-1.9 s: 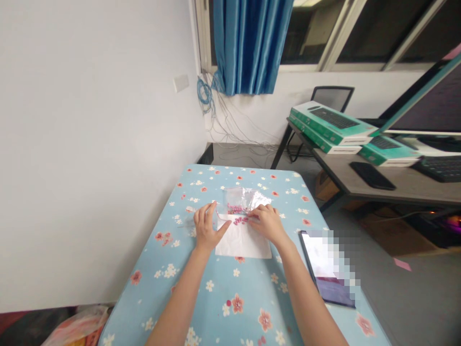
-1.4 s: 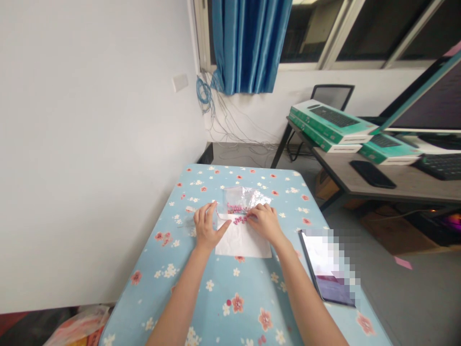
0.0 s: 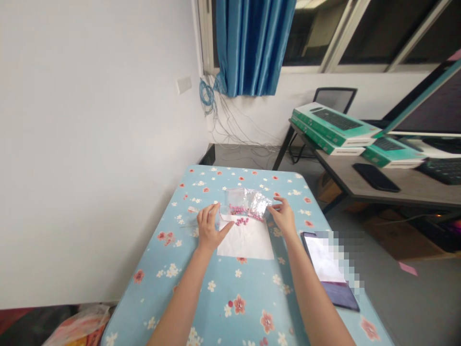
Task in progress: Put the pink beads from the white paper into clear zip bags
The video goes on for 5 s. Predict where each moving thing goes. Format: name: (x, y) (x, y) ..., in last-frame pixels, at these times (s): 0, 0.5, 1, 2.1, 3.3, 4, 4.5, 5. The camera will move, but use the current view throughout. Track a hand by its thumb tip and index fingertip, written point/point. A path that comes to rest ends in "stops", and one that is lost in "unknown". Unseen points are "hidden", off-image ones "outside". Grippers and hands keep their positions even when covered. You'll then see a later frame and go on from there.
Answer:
clear zip bag with pink beads: (259, 205) (254, 203) (254, 195) stops
clear zip bag: (212, 221) (212, 222) (204, 222) (224, 215) (219, 211) (228, 218) (223, 212) (221, 212)
left hand: (231, 221)/(219, 204) (229, 221)/(216, 204) (207, 212)/(203, 202) (222, 202)/(235, 205) (210, 195)/(227, 195) (224, 200)/(241, 209) (213, 195)/(232, 197) (211, 196)/(230, 195)
right hand: (268, 205)/(272, 199) (261, 195)/(265, 187) (246, 224)/(248, 225) (234, 202)/(233, 205) (242, 224)/(242, 225) (241, 203)/(239, 205) (252, 206)/(248, 205) (252, 220)/(247, 221)

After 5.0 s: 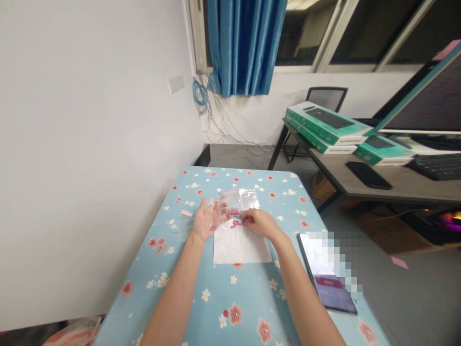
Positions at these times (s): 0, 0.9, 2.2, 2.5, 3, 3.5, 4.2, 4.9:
clear zip bag: (215, 215) (223, 220) (214, 215) (216, 216) (223, 220) (223, 219) (213, 214) (219, 217)
left hand: (205, 198)/(224, 198) (215, 202)/(234, 211) (204, 198)/(222, 198) (206, 199)/(226, 200) (214, 202)/(236, 211) (212, 200)/(234, 208) (202, 198)/(222, 197) (208, 199)/(230, 203)
right hand: (248, 223)/(243, 223) (235, 204)/(234, 206) (246, 226)/(243, 226) (241, 218)/(242, 220) (237, 206)/(236, 208) (241, 204)/(239, 205) (246, 228)/(243, 226) (242, 207)/(241, 208)

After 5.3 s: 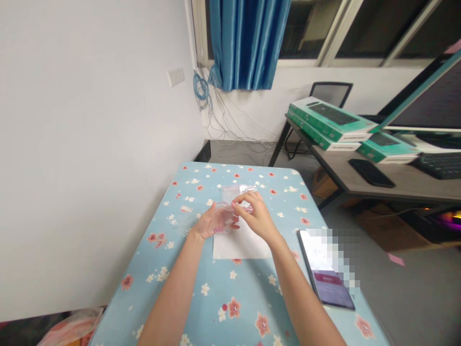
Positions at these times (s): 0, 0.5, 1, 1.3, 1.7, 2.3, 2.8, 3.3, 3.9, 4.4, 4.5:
clear zip bag: (223, 219) (223, 217) (230, 211) (234, 211) (235, 210) (235, 212) (239, 210) (235, 211) (236, 213) (230, 197) (230, 197)
left hand: (216, 200)/(236, 209) (214, 198)/(236, 210) (226, 200)/(233, 201) (234, 203)/(233, 203) (235, 205)/(234, 204) (235, 206)/(237, 207) (232, 206)/(234, 208) (231, 208)/(232, 212) (233, 208)/(233, 210) (222, 195)/(220, 194) (221, 196)/(215, 189)
right hand: (235, 203)/(233, 205) (235, 207)/(234, 203) (243, 203)/(242, 205) (245, 201)/(245, 202) (244, 202)/(243, 205) (240, 205)/(238, 207) (249, 203)/(249, 206) (244, 206)/(243, 208) (243, 205)/(241, 206) (238, 206)/(238, 210) (238, 205)/(238, 208)

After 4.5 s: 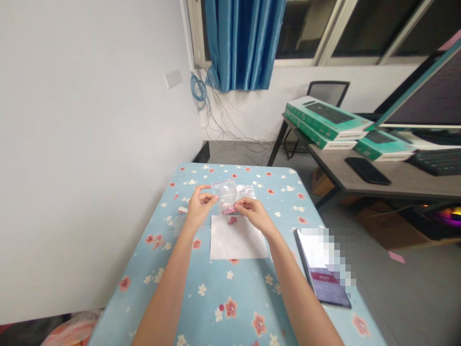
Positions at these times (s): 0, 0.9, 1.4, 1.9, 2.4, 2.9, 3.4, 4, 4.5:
clear zip bag: hidden (190, 222) (193, 222) (196, 223) (205, 220) (214, 221) (217, 221) (219, 222) (221, 224)
left hand: (217, 196)/(212, 190) (219, 196)/(220, 195) (202, 229)/(199, 209) (202, 231)/(201, 211) (219, 226)/(212, 201) (224, 220)/(213, 202) (227, 224)/(214, 203) (231, 228)/(219, 204) (231, 229)/(223, 207)
right hand: (234, 206)/(235, 208) (233, 200)/(236, 193) (216, 218)/(216, 217) (206, 227)/(206, 225) (235, 216)/(230, 213) (240, 220)/(238, 219) (237, 221)/(237, 221) (237, 215)/(237, 218) (229, 218)/(229, 220)

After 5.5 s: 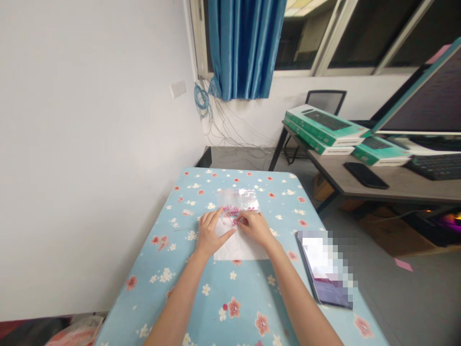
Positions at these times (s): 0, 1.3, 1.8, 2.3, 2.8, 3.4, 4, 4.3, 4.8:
right hand: (239, 222)/(238, 222) (240, 219)/(237, 217) (239, 225)/(237, 224) (238, 222)/(238, 223) (234, 218)/(233, 218) (231, 219)/(229, 219) (241, 222)/(235, 218) stops

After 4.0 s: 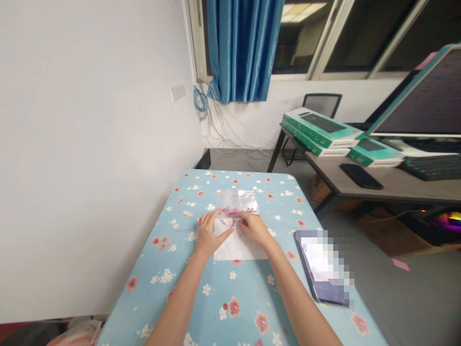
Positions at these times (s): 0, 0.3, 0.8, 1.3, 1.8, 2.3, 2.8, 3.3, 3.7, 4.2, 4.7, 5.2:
right hand: (241, 222)/(234, 218) (239, 222)/(233, 221) (237, 220)/(236, 220) (231, 218)/(231, 218) (234, 217)/(233, 217) (238, 222)/(233, 220) (237, 224)/(234, 223) (236, 217)/(235, 218) (233, 217)/(231, 217) (228, 220)/(227, 219) (237, 221)/(233, 218) (235, 226)/(232, 226)

